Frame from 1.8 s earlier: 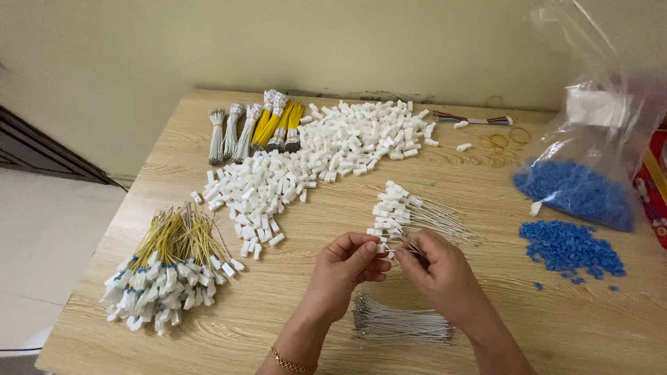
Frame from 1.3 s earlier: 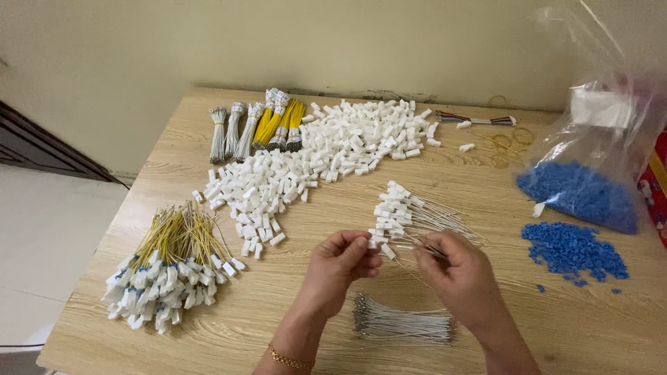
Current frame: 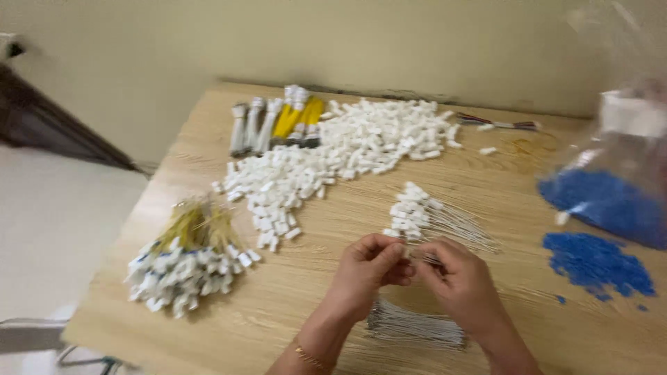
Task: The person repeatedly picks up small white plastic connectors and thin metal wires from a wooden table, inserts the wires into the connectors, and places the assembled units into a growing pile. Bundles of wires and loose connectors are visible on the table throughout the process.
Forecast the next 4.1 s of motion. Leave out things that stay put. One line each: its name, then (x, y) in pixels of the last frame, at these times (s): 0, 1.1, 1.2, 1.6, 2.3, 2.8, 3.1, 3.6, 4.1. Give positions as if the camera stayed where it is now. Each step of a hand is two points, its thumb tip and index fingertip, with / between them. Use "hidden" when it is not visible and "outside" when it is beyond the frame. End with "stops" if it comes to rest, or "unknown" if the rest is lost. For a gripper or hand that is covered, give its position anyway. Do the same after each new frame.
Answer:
small bunch of thin white wires: (431, 260) (445, 248) (443, 251) (438, 256) (441, 252) (436, 257) (433, 255) (431, 257) (437, 246)
white plastic connector: hidden hidden (383, 242) (408, 251) (397, 250) (399, 251) (399, 252) (403, 251) hidden
left hand: (397, 246)/(400, 247) (349, 240)/(352, 233) (376, 244)/(385, 240) (403, 253)/(408, 250) (380, 235)/(400, 245) (381, 236)/(399, 243) (383, 235)/(400, 244) (391, 235)/(402, 245) (312, 233)/(296, 223)
right hand: (419, 264)/(419, 253) (427, 251)/(426, 251) (423, 255)/(419, 252) (418, 260)/(416, 257) (426, 262)/(426, 254) (420, 264)/(422, 254) (420, 263)/(422, 255) (419, 263)/(420, 261) (439, 251)/(437, 242)

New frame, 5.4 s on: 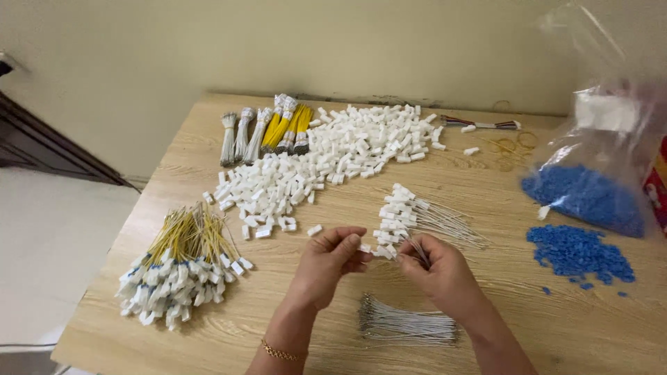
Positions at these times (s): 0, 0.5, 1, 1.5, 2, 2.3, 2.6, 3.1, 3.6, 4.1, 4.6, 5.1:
small bunch of thin white wires: (417, 249) (416, 257) (422, 252) (422, 254) (420, 254) (412, 255) (409, 255) (426, 232) (417, 244) (426, 253) (423, 258) (419, 261)
white plastic connector: (365, 248) (378, 245) (386, 253) (389, 255) (388, 255) (390, 255) (390, 255) hidden hidden hidden hidden hidden
white plastic connector: (315, 230) (315, 230) (315, 230) (315, 230) (315, 230) (315, 230) (315, 230) (318, 226) (345, 229) (382, 249) (386, 256) (389, 257)
left hand: (354, 239)/(362, 233) (376, 247)/(386, 230) (379, 256)/(387, 250) (379, 254)/(390, 249) (376, 249)/(388, 247) (379, 251)/(390, 249) (380, 250)/(389, 250) (322, 230)/(312, 217) (346, 236)/(345, 230) (381, 256)/(386, 243) (384, 262)/(388, 252) (386, 261)/(391, 252)
right hand: (401, 261)/(402, 261) (399, 261)/(396, 254) (410, 262)/(411, 251) (412, 262)/(415, 255) (408, 262)/(411, 260) (402, 262)/(407, 259) (399, 262)/(405, 259) (424, 238)/(425, 229) (415, 251)/(408, 244) (408, 261)/(408, 259) (407, 265)/(408, 258) (405, 268)/(406, 261)

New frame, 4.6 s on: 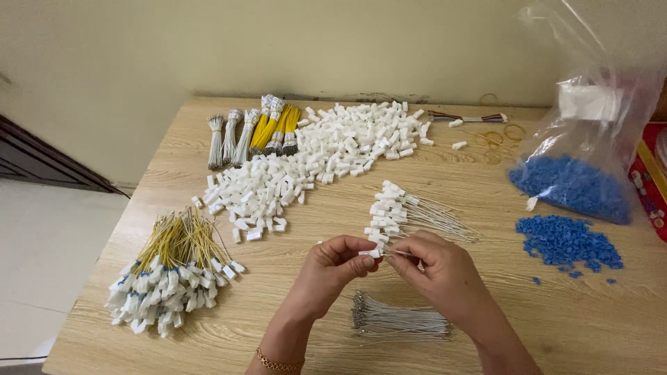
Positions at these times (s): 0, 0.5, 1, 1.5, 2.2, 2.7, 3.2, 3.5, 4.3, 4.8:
small bunch of thin white wires: (406, 254) (403, 257) (398, 252) (410, 239) (409, 242) (410, 249) (409, 249) (407, 250) (403, 249) (409, 231)
white plastic connector: hidden hidden hidden (322, 248) (333, 253) (368, 237) (376, 239) (381, 243) (382, 242) hidden
left hand: (369, 259)/(373, 249) (371, 258)/(376, 250) (372, 255)/(378, 246) (319, 239)/(316, 225) (339, 254)/(336, 249) (363, 234)/(371, 227) (362, 236)/(368, 231) (368, 240)/(373, 237) (372, 239)/(375, 239) (325, 244)/(315, 235)
right hand: (391, 261)/(392, 255) (388, 265)/(390, 257) (389, 260)/(390, 255) (411, 242)/(406, 240) (401, 249)/(400, 240) (396, 254)/(394, 247) (397, 255)/(398, 244) (397, 256)/(398, 244) (393, 254)/(397, 246) (404, 238)/(406, 226)

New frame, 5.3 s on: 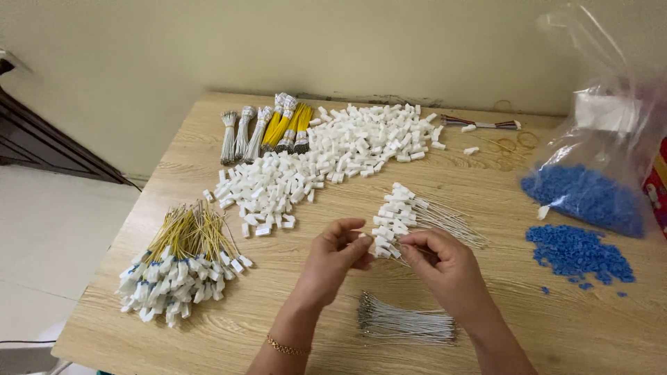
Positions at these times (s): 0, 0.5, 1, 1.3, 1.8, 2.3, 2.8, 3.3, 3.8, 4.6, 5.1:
small bunch of thin white wires: hidden hidden hidden hidden hidden (375, 309) (407, 271) (427, 262) (427, 260) (419, 262) (418, 253)
white plastic connector: (364, 237) (387, 244) (390, 245) (394, 244) hidden hidden hidden hidden hidden hidden hidden
left hand: (365, 238)/(365, 230) (373, 235)/(379, 236) (378, 237)/(380, 237) (385, 237)/(386, 238) (295, 226)/(260, 204) (332, 237)/(309, 213) (328, 231)/(321, 209) (323, 209)/(323, 206) (367, 238)/(383, 245) (373, 242)/(387, 250) (377, 235)/(389, 241)
right hand: (406, 250)/(403, 242) (403, 258)/(408, 252) (404, 259)/(409, 253) (401, 255)/(404, 252) (417, 249)/(416, 236) (378, 318)/(384, 306) (402, 279)/(401, 272) (411, 268)/(412, 266) (411, 263)/(409, 257) (402, 269)/(407, 263) (404, 260)/(409, 254)

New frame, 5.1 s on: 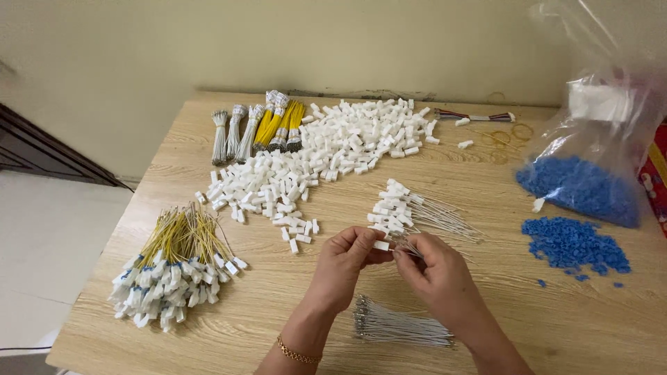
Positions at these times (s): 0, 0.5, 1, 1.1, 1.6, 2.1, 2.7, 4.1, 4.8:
small bunch of thin white wires: (411, 249) (411, 246) (423, 232) (419, 244) (415, 247) (414, 250) (408, 248) (418, 250) (418, 251)
white plastic connector: (381, 246) (389, 244) (370, 271) stops
white plastic connector: hidden hidden hidden hidden (374, 236) (381, 246) (384, 246) (384, 267) (384, 267)
white plastic connector: hidden hidden hidden hidden hidden hidden hidden (370, 242) (381, 250)
left hand: (369, 232)/(382, 238) (382, 231)/(390, 236) (314, 224)/(306, 218) (317, 226)/(308, 223) (368, 236)/(375, 232) (372, 243)/(382, 239) (376, 244)/(384, 239) (361, 240)/(371, 237) (372, 246)/(383, 245)
right hand: (397, 256)/(402, 250) (409, 245)/(419, 254) (416, 238)/(418, 234) (405, 249)/(407, 245) (401, 252)/(399, 244) (401, 255)/(401, 249) (400, 255)/(407, 255) (403, 255)/(403, 248) (405, 263)/(406, 256)

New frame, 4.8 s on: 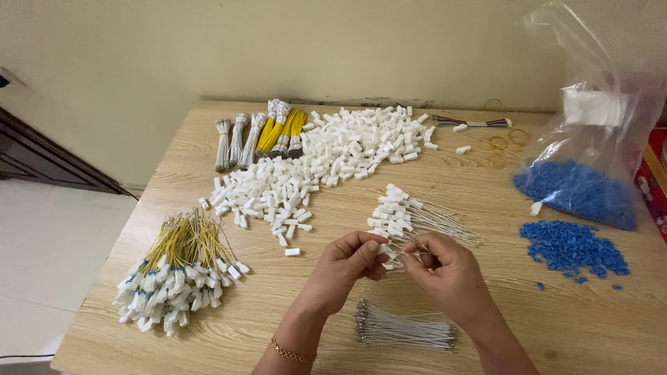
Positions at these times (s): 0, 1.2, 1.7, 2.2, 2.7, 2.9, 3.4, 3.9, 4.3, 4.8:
small bunch of thin white wires: (419, 249) (415, 257) (418, 260) (414, 257) (408, 258) (407, 260) (408, 259) (420, 236) (421, 248) (420, 251)
white plastic connector: (292, 252) (292, 252) (292, 252) (292, 252) (292, 252) (292, 252) (292, 252) (336, 247) (377, 241) (385, 243)
left hand: (373, 244)/(384, 243) (375, 243)/(384, 248) (375, 242)/(383, 248) (376, 241)/(383, 247) (380, 243)/(387, 250) (380, 242)/(387, 249) (371, 244)/(377, 248) (306, 249)/(299, 242) (372, 240)/(377, 237) (374, 241)/(382, 237)
right hand: (406, 261)/(407, 254) (403, 264)/(404, 254) (404, 265)/(406, 256) (402, 262)/(404, 256) (399, 262)/(403, 255) (397, 265)/(401, 257) (391, 256)/(393, 255) (414, 242)/(421, 230) (406, 251)/(404, 246) (406, 258)/(407, 255)

